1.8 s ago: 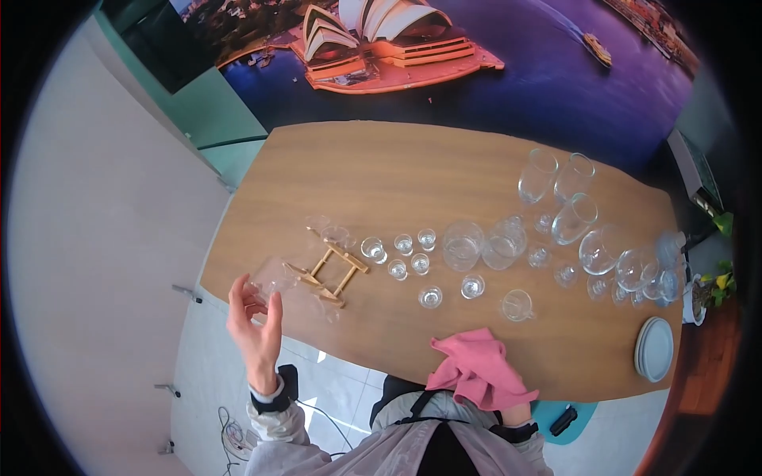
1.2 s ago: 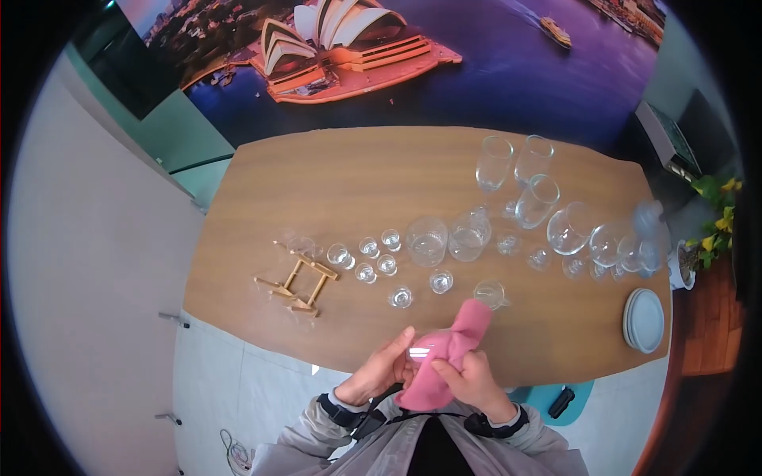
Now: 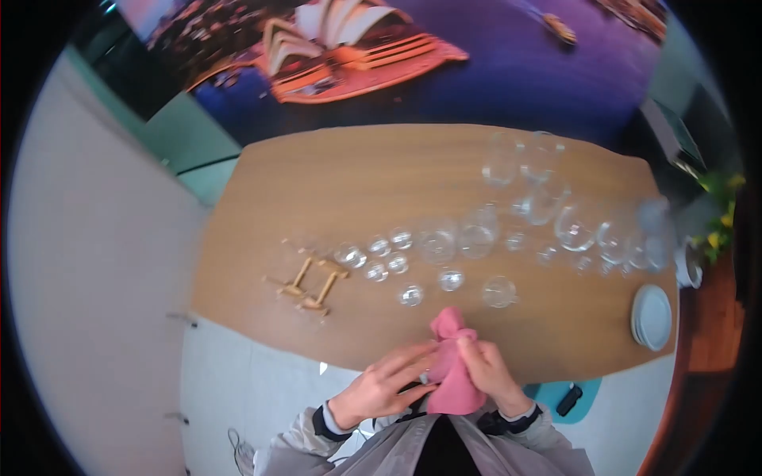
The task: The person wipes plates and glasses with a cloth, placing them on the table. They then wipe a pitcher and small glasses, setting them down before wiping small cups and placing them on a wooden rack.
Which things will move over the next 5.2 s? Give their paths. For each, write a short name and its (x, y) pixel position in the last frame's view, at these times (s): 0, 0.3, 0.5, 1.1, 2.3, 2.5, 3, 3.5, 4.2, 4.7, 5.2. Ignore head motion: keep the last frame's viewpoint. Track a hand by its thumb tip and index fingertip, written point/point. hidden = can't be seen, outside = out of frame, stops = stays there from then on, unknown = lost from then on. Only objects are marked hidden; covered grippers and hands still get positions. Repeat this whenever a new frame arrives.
pink cloth: (454, 367) (445, 354) stops
small glass cup with handle: (433, 368) (284, 320) (255, 303) (265, 299) (282, 294) (281, 294) (267, 290) (265, 294) (267, 294) (270, 298) (279, 296)
left hand: (433, 390)/(435, 359) (289, 333)/(267, 313) (247, 308)/(231, 300) (269, 303)/(252, 293) (294, 286)/(268, 286) (292, 285)/(268, 285) (263, 277)/(256, 272) (260, 281)/(255, 270) (265, 281)/(255, 269) (272, 286)/(256, 271) (286, 288)/(258, 273)
right hand: (455, 346)/(445, 358) (472, 334)/(454, 344) (470, 340)/(453, 348) (471, 338)/(455, 345) stops

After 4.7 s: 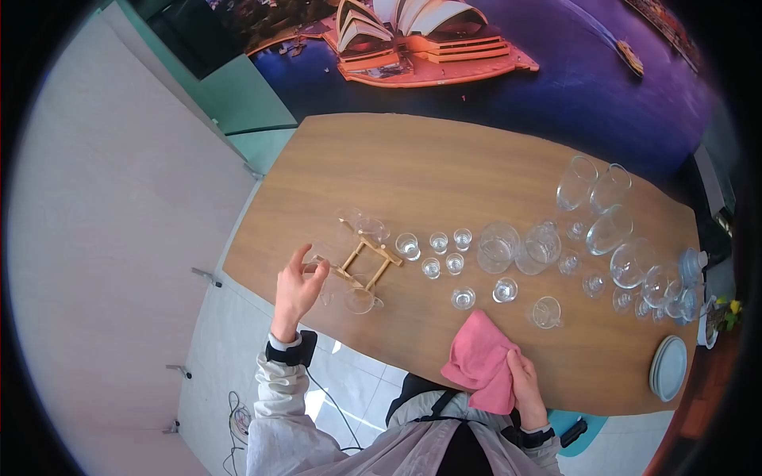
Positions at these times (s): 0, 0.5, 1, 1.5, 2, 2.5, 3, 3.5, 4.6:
pink cloth: (480, 362) (480, 362) (481, 361) (482, 359) (484, 360) (518, 366) (520, 375) (501, 371) (489, 369)
small glass cup with handle: (317, 275) (326, 274) (335, 282) stops
small glass cup with handle: (326, 255) (326, 255) (326, 255) (319, 254) (282, 245) (525, 359) (496, 381) (449, 338) (320, 265)
left hand: (326, 264)/(310, 246) (340, 268)/(310, 248) (328, 250)/(298, 239) (332, 251)/(314, 241) (290, 263)/(270, 240) (497, 386)/(513, 340) (481, 364)/(496, 366) (429, 363)/(433, 331) (323, 240)/(310, 264)
right hand: (512, 352)/(496, 350) (513, 352)/(496, 351) (512, 353)/(497, 351) (512, 353)/(497, 347) (516, 356)/(499, 349) (514, 378)/(504, 363) (490, 405)/(499, 382) (530, 356)/(513, 341) (517, 361)/(498, 353)

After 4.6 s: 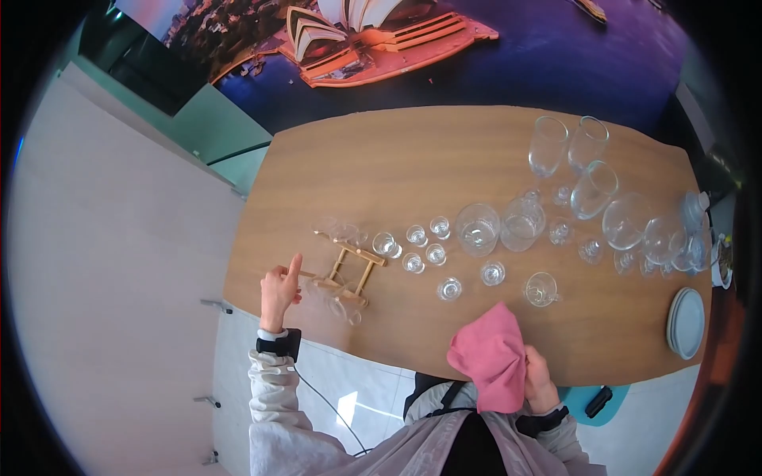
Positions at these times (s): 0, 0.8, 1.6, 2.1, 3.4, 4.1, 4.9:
pink cloth: (491, 357) (487, 355) (499, 361) (506, 359) (503, 351) (505, 350) (502, 361)
small glass cup with handle: (330, 228) (326, 229) (480, 348) (496, 353) (310, 229) (318, 235) (330, 245)
small glass cup with handle: (350, 233) (350, 233) (350, 233) (350, 233) (350, 233) (355, 237) (434, 339)
left hand: (300, 257)/(294, 281) (318, 247)/(332, 216) (487, 369)/(476, 328) (499, 373)/(502, 344) (319, 229)/(306, 211) (352, 257)/(360, 220) (443, 363)/(443, 319)
right hand: (519, 344)/(498, 339) (512, 349)/(494, 338) (497, 369)/(492, 357) (524, 339)/(499, 348) (520, 352)/(510, 351) (517, 352)/(508, 350) (540, 345)/(514, 324)

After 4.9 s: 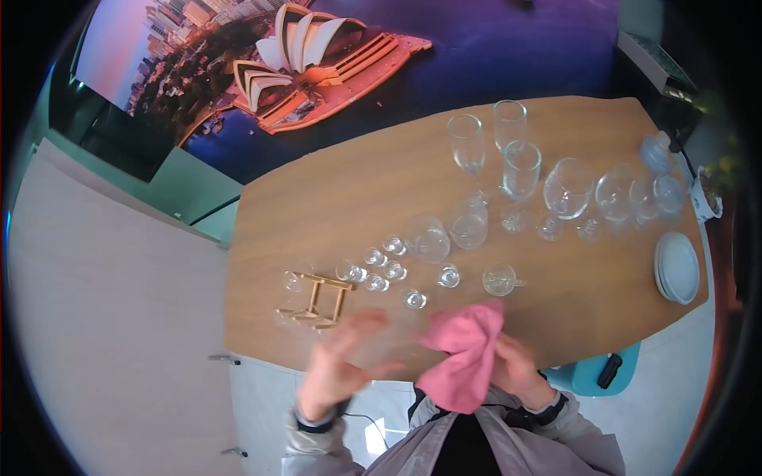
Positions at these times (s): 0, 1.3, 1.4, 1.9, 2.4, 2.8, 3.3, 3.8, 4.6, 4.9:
pink cloth: (462, 355) (482, 371) (472, 367) (476, 349) (476, 345) (478, 345) (482, 365) (504, 348) (518, 324) (503, 346)
small glass cup with handle: (383, 344) (464, 358) (457, 354) (290, 272) (298, 270) (308, 270) stops
small glass cup with handle: (499, 280) (499, 280) (499, 280) (499, 280) (499, 280) (499, 280) (499, 279) (510, 307) (491, 341) (490, 342)
left hand: (399, 365)/(385, 325) (468, 385)/(475, 359) (459, 368)/(455, 339) (302, 277)/(282, 261) (310, 276)/(296, 259) (319, 278)/(307, 261) (498, 310)/(508, 272) (523, 327)/(507, 288) (500, 351)/(494, 311) (501, 357)/(483, 325)
right hand: (496, 332)/(467, 318) (483, 328)/(455, 341) (483, 339)/(470, 344) (493, 345)/(488, 348) (495, 338)/(489, 343) (495, 339)/(489, 343) (494, 340)/(490, 345) (532, 313)/(506, 307) (543, 324)/(523, 313) (514, 340)/(503, 321)

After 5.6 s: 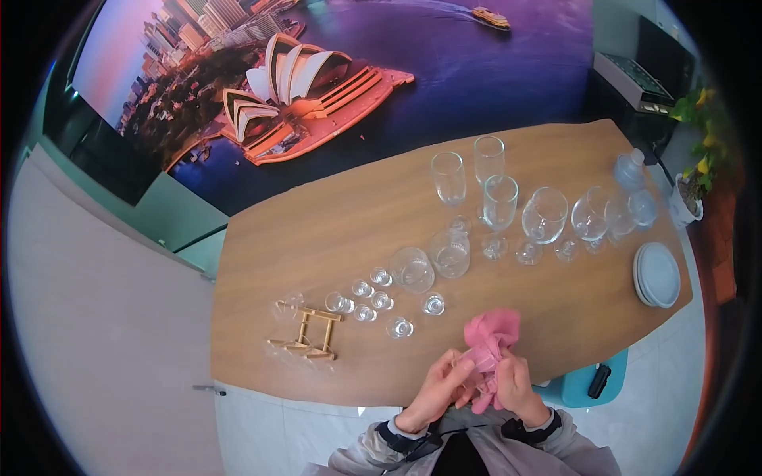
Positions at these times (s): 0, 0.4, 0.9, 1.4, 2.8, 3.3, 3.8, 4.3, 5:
pink cloth: (491, 350) (489, 358) (470, 369) stops
small glass cup with handle: (479, 361) (474, 378) (334, 358) (292, 311) (312, 308) (313, 308) (314, 307) stops
clear shot glass: (339, 303) (339, 303) (339, 303) (339, 303) (339, 303) (339, 303) (339, 303) (349, 306) (357, 312)
left hand: (467, 363)/(471, 365) (478, 397)/(479, 363) (342, 372)/(317, 338) (281, 326)/(299, 299) (308, 326)/(324, 302) (321, 325)/(326, 299) (334, 321)/(326, 294) (339, 326)/(341, 294) (330, 328)/(328, 294)
right hand: (494, 364)/(482, 361) (496, 366)/(487, 378) (494, 349)/(475, 356) (497, 343)/(476, 349) stops

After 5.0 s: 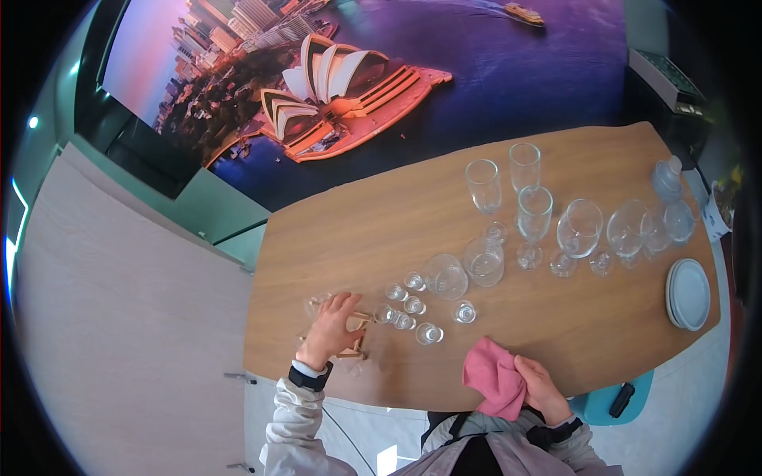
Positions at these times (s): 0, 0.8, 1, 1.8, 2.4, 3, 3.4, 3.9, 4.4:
left hand: (361, 330)/(360, 297) (362, 334)/(367, 304) (362, 329)/(368, 302) (368, 326)/(371, 307) (372, 323)/(375, 307) (378, 322)/(376, 302) (371, 322)/(371, 301) (377, 385)/(372, 366) (473, 412)/(478, 400)

